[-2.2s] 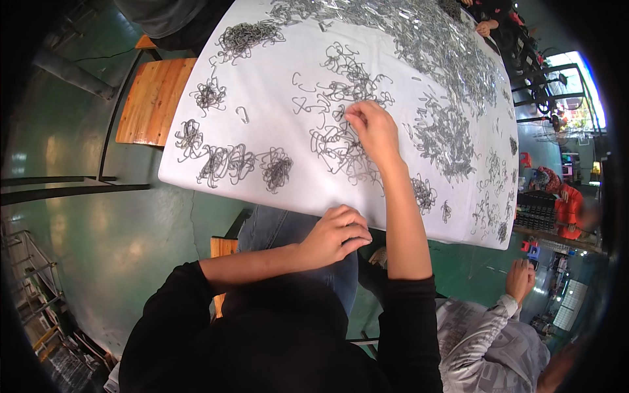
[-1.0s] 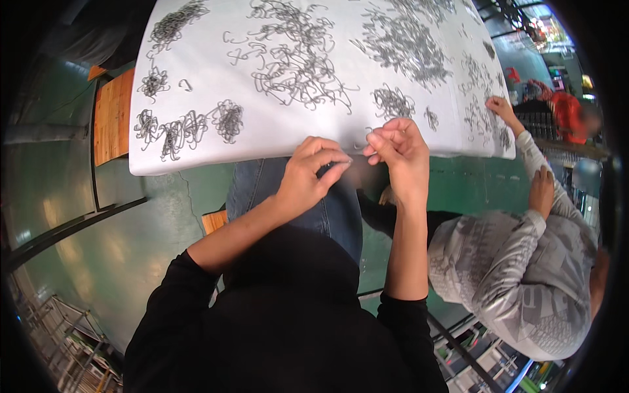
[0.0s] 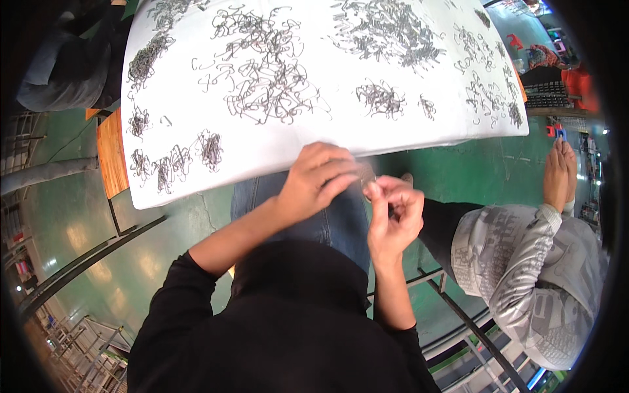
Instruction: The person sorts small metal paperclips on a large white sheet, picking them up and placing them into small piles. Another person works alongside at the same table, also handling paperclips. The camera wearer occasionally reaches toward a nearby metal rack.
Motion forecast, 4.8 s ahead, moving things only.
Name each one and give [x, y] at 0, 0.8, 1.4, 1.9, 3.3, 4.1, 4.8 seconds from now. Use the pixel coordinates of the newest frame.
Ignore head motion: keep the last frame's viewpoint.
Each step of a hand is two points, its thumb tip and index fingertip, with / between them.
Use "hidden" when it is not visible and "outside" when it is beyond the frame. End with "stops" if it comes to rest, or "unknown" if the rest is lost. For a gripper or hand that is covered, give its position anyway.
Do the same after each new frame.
chain of linked metal hooks and clips: [362, 177] [333, 178] [344, 180] hidden [324, 182] [340, 188] [340, 180]
bent wire hook: hidden hidden hidden hidden [350, 158] [370, 188] hidden
small flat metal clip: hidden [362, 126] [353, 177] hidden hidden hidden hidden
left hand: [349, 177]/[355, 168] [355, 133]/[355, 128] [345, 181]/[349, 174] [336, 185]/[334, 179] [329, 182]/[332, 173] [331, 95]/[333, 85] [320, 45]/[329, 39]
right hand: [373, 184]/[387, 195] [356, 186]/[368, 196] [350, 188]/[361, 195] [282, 69]/[284, 65] [352, 167]/[370, 148] [369, 200]/[388, 203] [351, 191]/[364, 193]

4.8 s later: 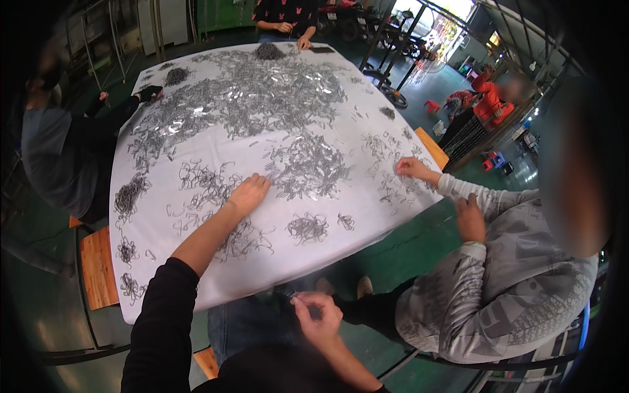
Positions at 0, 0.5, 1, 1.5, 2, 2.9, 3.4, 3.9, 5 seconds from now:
left hand: [259, 192]/[265, 184] [288, 247]/[288, 240] [290, 295]/[291, 287] [286, 299]/[285, 291] [286, 307]/[285, 300] [288, 306]/[286, 302] [289, 309]/[286, 304] [290, 313]/[288, 307] [286, 298]/[285, 293]
right hand: [295, 299]/[304, 298] [300, 301]/[309, 298] [297, 303]/[305, 305] [289, 298]/[295, 302] [276, 237]/[279, 234] [205, 186]/[206, 190] [213, 199]/[215, 196] [205, 191]/[206, 190] [302, 296]/[313, 282]

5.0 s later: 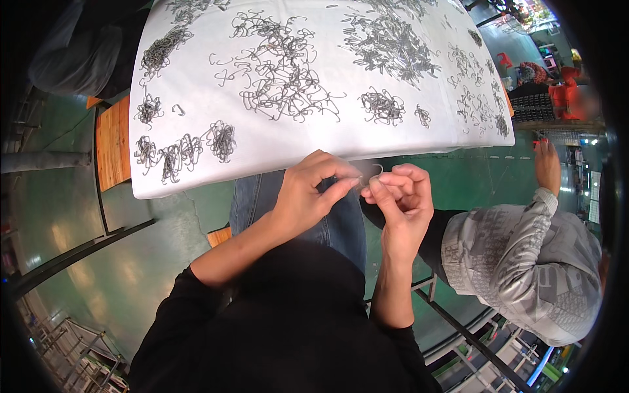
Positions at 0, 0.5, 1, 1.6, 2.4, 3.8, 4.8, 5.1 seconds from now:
chain of linked metal hooks and clips: [359, 183] [349, 173] [366, 171] [380, 158] [297, 166] hidden hidden hidden
bent wire hook: [376, 170] [388, 178] [401, 181] hidden hidden hidden hidden hidden
left hand: [350, 181]/[352, 175] [349, 100]/[351, 95] [334, 47]/[335, 44] [382, 144]/[383, 140] [368, 213]/[369, 203] [361, 206]/[359, 198] stops
right hand: [376, 183]/[394, 170] [381, 190]/[405, 190] [390, 191]/[415, 194] [375, 170]/[395, 167] [305, 89]/[303, 84] [250, 53]/[245, 50] [320, 57]/[309, 57] [318, 68]/[309, 69]

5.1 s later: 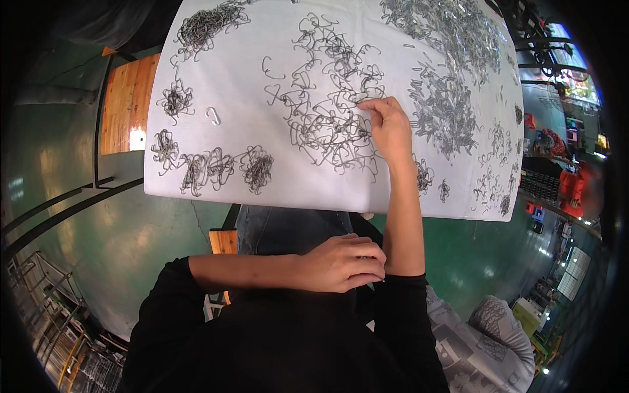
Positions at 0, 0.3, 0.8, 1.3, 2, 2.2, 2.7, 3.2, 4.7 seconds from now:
bent wire hook: hidden hidden hidden hidden hidden hidden [374, 72] hidden [419, 269]
left hand: [375, 281]/[378, 276] [373, 280]/[378, 275] [377, 282]/[379, 278] [376, 282]/[378, 277] [376, 279]/[379, 275] [376, 278]/[378, 273] [373, 276]/[375, 271] [372, 273]/[377, 267] [396, 241]/[402, 235]
right hand: [374, 112]/[364, 108] [380, 131]/[373, 126] [361, 117]/[356, 104] [383, 101]/[377, 88] [385, 89]/[372, 80] [376, 82]/[360, 71] [376, 81]/[372, 77] [363, 82]/[367, 79] [412, 274]/[425, 284]

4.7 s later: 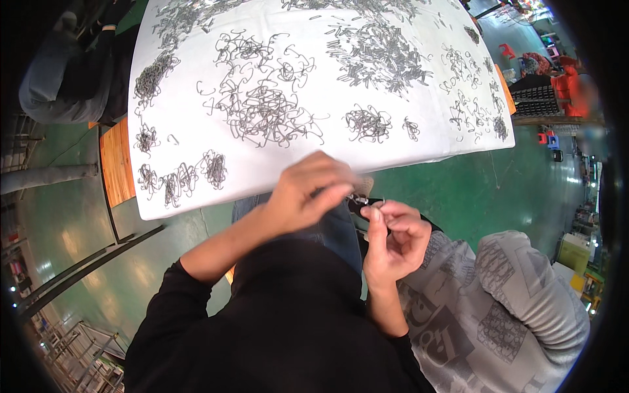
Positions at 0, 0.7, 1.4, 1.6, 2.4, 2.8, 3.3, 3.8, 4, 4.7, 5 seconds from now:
chain of linked metal hooks and clips: [358, 198] [355, 194] [353, 193] [361, 195] hidden hidden hidden hidden hidden [359, 206] [372, 192]
bent wire hook: [375, 203] [371, 197] [368, 191] hidden hidden hidden hidden hidden hidden hidden hidden
bent wire hook: hidden hidden hidden hidden hidden hidden hidden [330, 95] [330, 95] [386, 121] [409, 197]
small flat metal clip: hidden hidden [374, 159] [372, 180] hidden hidden hidden hidden hidden hidden hidden
left hand: [345, 185]/[350, 177] [353, 79]/[347, 75] [362, 165]/[369, 160] [362, 188]/[365, 179] [354, 217]/[360, 206] [350, 224]/[353, 216] [349, 228]/[351, 220] [342, 226]/[347, 220] [343, 222]/[350, 216] [353, 208]/[360, 201] [360, 198]/[372, 189]
right hand: [371, 212]/[391, 219] [369, 218]/[383, 225] [357, 203]/[373, 212] [355, 204]/[371, 213] [378, 142]/[380, 141] [277, 71]/[279, 68] [279, 74]/[285, 74] [349, 95]/[347, 95] [340, 94]/[334, 90] [384, 120]/[386, 116] [410, 208]/[432, 193]

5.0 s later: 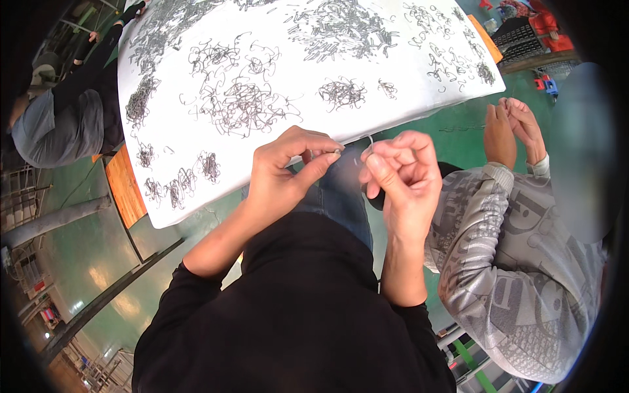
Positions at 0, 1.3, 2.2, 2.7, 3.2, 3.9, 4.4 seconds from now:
chain of linked metal hooks and clips: [339, 150] [564, 300] [498, 342] [454, 344] [436, 371] outside outside
left hand: [330, 159]/[337, 148] [366, 140]/[369, 136] [356, 143]/[363, 139] [353, 142]/[359, 138] [342, 135]/[351, 132] [341, 126]/[347, 125] [341, 126]/[347, 125]

